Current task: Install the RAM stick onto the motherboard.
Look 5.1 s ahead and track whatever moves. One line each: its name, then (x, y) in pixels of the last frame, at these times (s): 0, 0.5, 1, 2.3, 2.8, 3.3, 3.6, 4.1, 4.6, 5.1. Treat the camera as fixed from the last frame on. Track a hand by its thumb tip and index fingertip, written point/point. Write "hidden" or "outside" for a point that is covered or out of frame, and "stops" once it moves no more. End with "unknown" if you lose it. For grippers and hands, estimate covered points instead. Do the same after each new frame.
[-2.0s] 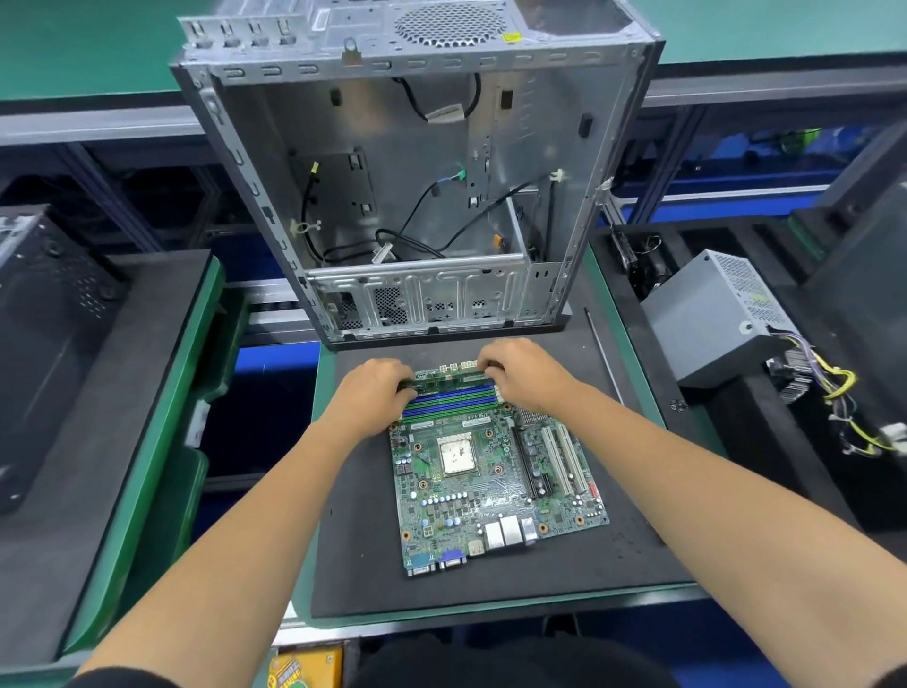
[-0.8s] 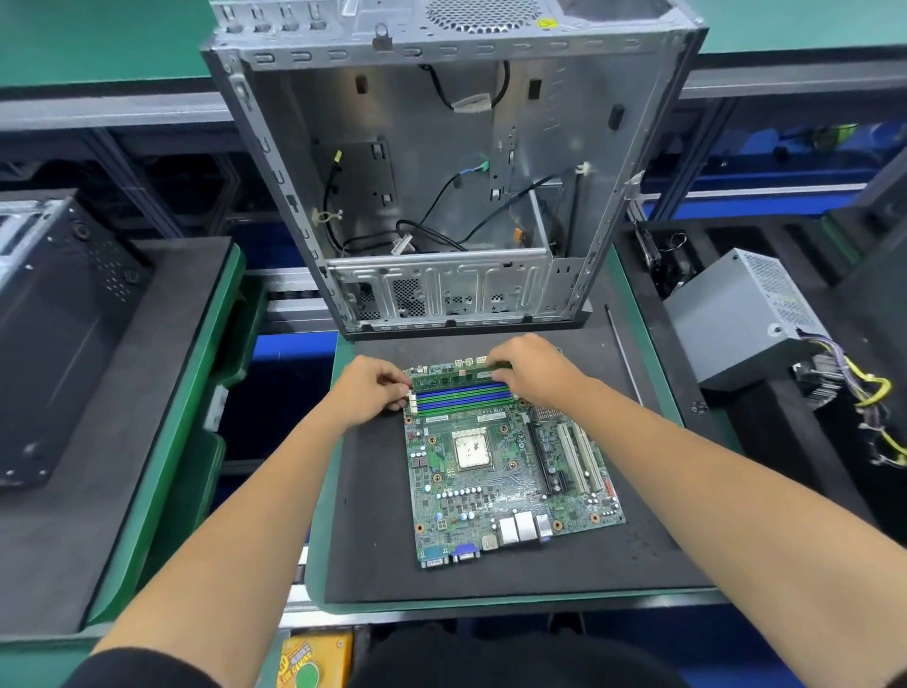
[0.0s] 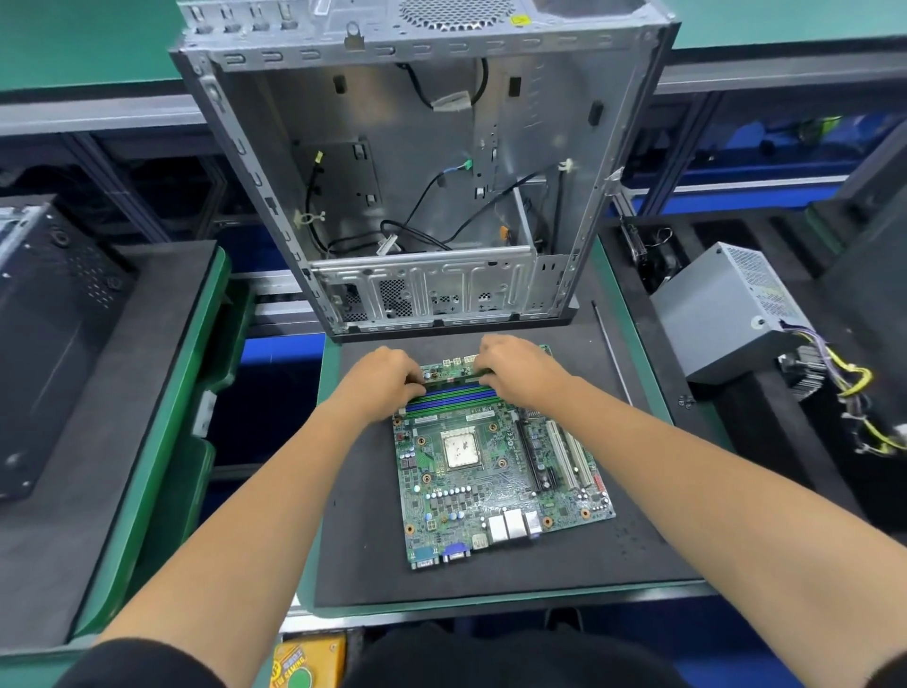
left hand: (422, 386)/(419, 388) (405, 384)/(413, 392) (408, 385)/(410, 391) (412, 377)/(419, 376) (408, 381)/(418, 380) (403, 366)/(397, 369) (401, 377)/(391, 391) (413, 375)/(411, 386) (476, 414)/(463, 372) (457, 384)/(455, 376)
right hand: (480, 374)/(481, 372) (487, 368)/(485, 374) (492, 369)/(487, 374) (477, 368)/(471, 366) (481, 373)/(475, 372) (503, 348)/(503, 351) (510, 364)/(516, 376) (517, 373)/(523, 382) (539, 384)/(535, 370) (560, 400)/(571, 406)

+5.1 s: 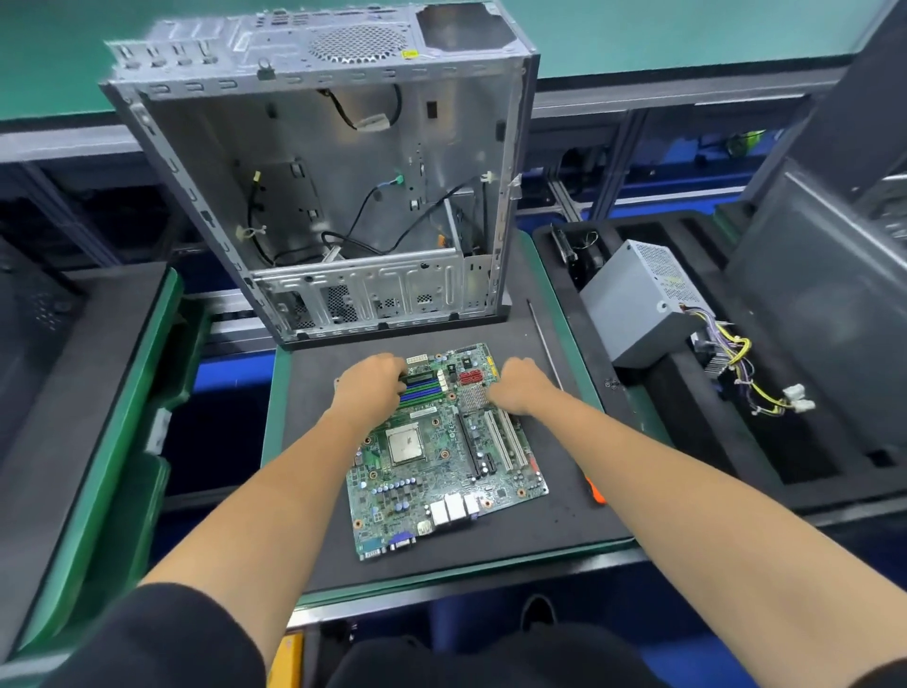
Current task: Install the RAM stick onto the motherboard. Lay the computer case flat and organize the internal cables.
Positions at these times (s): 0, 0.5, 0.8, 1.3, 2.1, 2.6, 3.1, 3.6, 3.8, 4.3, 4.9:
green motherboard: (438, 447) (438, 448) (440, 447) (440, 441) (623, 355) (663, 334) (647, 339) (643, 340) (650, 337) (637, 330) (637, 330)
left hand: (399, 379)/(399, 372) (417, 404)/(400, 373) (415, 404)/(402, 372) (391, 369)/(394, 379) (548, 290)/(550, 304) (584, 281)/(582, 294) (578, 288)/(576, 299) (571, 296)/(571, 288) (553, 303)/(550, 290) (427, 333)/(429, 337) (251, 246)/(200, 249)
right hand: (494, 387)/(503, 391) (483, 384)/(497, 386) (484, 375)/(499, 367) (496, 357)/(509, 364) (658, 256)/(657, 261) (687, 245)/(699, 255) (685, 264)/(711, 270) (685, 261)/(693, 267) (693, 246)/(697, 239) (577, 243)/(582, 234) (480, 220)/(498, 221)

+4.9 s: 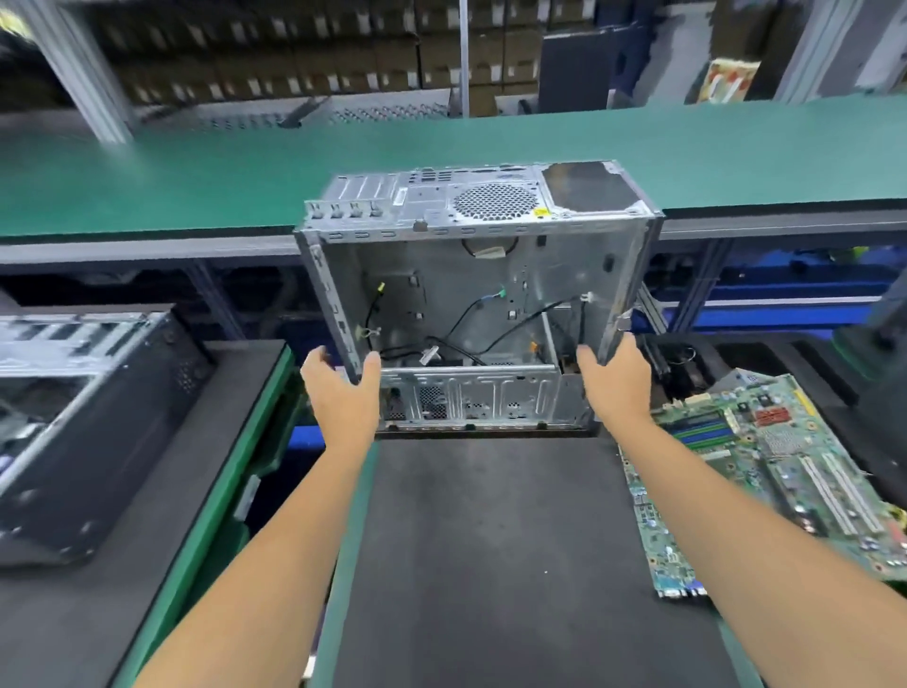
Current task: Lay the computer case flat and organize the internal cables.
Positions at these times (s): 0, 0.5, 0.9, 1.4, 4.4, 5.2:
open metal computer case: (479, 305) (475, 305) (464, 307) (445, 436) (435, 449) (477, 458)
left hand: (372, 352)/(328, 348) (357, 356)/(350, 356) (347, 338)/(331, 322) (313, 385)/(308, 391) (405, 472)/(384, 469) (414, 378)/(431, 385)
right hand: (583, 343)/(600, 344) (597, 353)/(600, 355) (597, 324)/(608, 322) (561, 379)/(570, 383) unknown

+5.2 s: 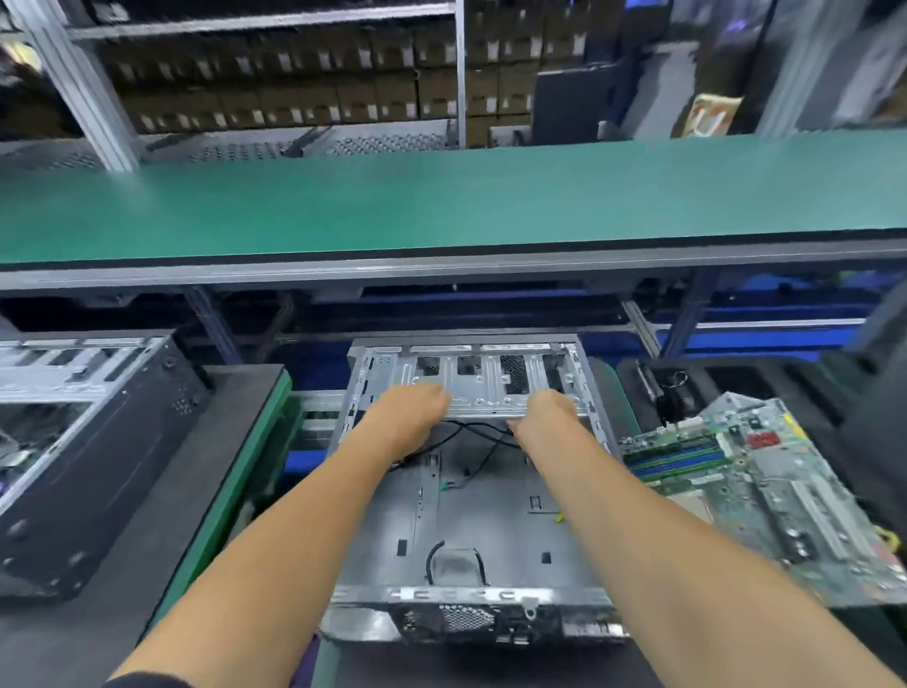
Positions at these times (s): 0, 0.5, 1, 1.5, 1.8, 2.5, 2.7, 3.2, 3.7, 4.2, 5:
open metal computer case: (475, 482) (498, 478) (494, 476) stops
black internal cables: (468, 433) (468, 433) (468, 433) (498, 432) (497, 433) (530, 431) (525, 436) (521, 469) (518, 463) (500, 431) (503, 439)
left hand: (412, 403)/(429, 410) (445, 396)/(459, 403) (439, 416)/(445, 410) (453, 456)/(447, 457) (463, 465)/(456, 464) (510, 458)/(504, 435) (507, 446)/(502, 454) (486, 469)/(487, 480) (523, 447)/(484, 468) (533, 452)/(512, 461) (486, 420)/(462, 418)

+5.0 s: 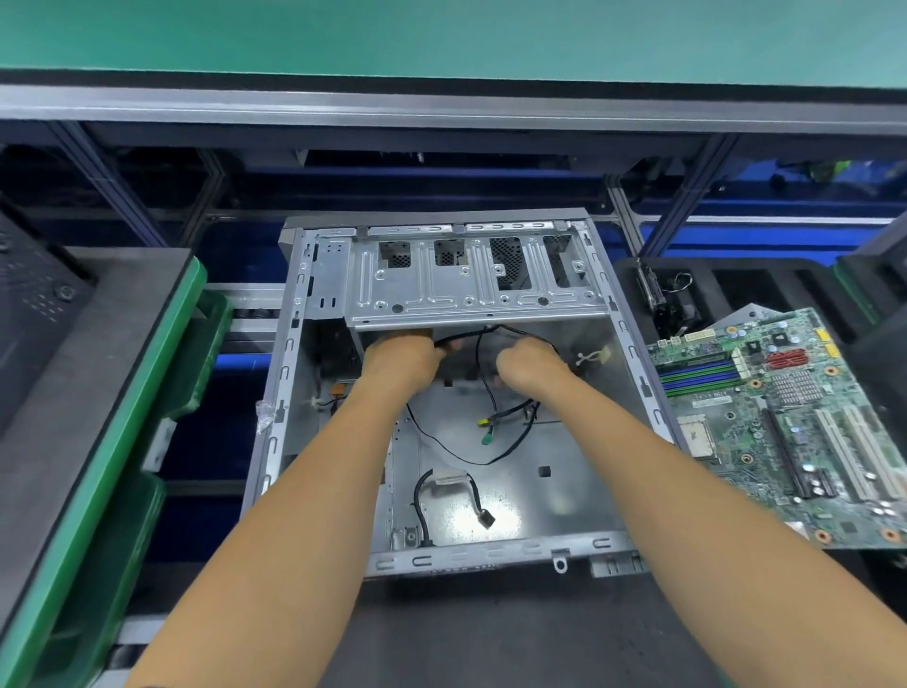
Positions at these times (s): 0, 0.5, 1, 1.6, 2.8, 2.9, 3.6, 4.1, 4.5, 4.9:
black internal cables: (479, 372) (491, 385) (486, 363) (484, 360) (453, 355) (449, 356) (437, 371) (413, 368) (424, 361) (442, 369)
left hand: (455, 334)/(424, 329) (487, 358)/(466, 393) (458, 355)/(457, 372) (474, 360)/(448, 370) (394, 360)/(400, 331) (392, 362)/(399, 327) (419, 373)/(415, 330) (440, 402)/(409, 393) (422, 398)/(409, 394) (425, 341)/(432, 344)
right hand: (512, 363)/(508, 377) (523, 354)/(515, 362) (526, 332)/(535, 342) (506, 381)/(514, 388) (489, 372)/(480, 372) (485, 371)/(479, 373) (446, 352)/(437, 342) (431, 350)/(430, 351) (458, 375)/(452, 379) (448, 392)/(455, 400)

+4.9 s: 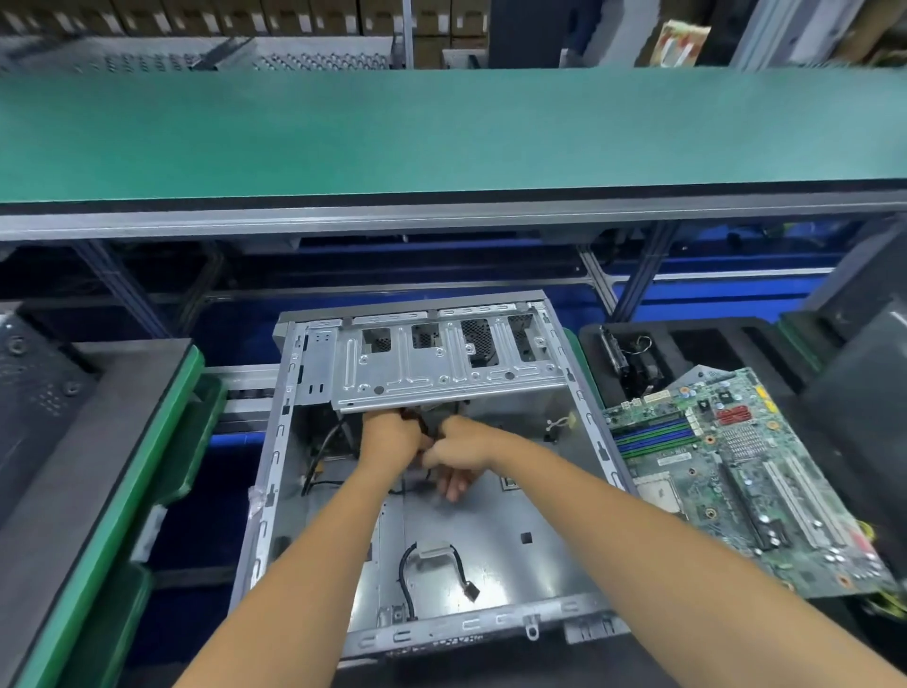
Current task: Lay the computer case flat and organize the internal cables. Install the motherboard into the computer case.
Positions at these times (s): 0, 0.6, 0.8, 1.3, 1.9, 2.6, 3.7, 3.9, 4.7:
green motherboard: (728, 485) (728, 485) (728, 485) (728, 485) (728, 485) (717, 500) (768, 474) (825, 442) (538, 396)
left hand: (408, 417)/(414, 418) (404, 423)/(405, 417) (414, 430)/(409, 439) (470, 469)/(438, 469) (683, 379)/(687, 403) (680, 429)/(666, 404) (676, 394)/(699, 398) (728, 357)/(753, 357) (471, 273)/(498, 277)
right hand: (430, 464)/(437, 472) (417, 469)/(411, 468) (425, 475)/(420, 483) (484, 498)/(488, 507) (697, 385)/(686, 399) (746, 408)/(777, 372) (803, 365)/(805, 387) (872, 318)/(875, 344) (623, 280)/(612, 282)

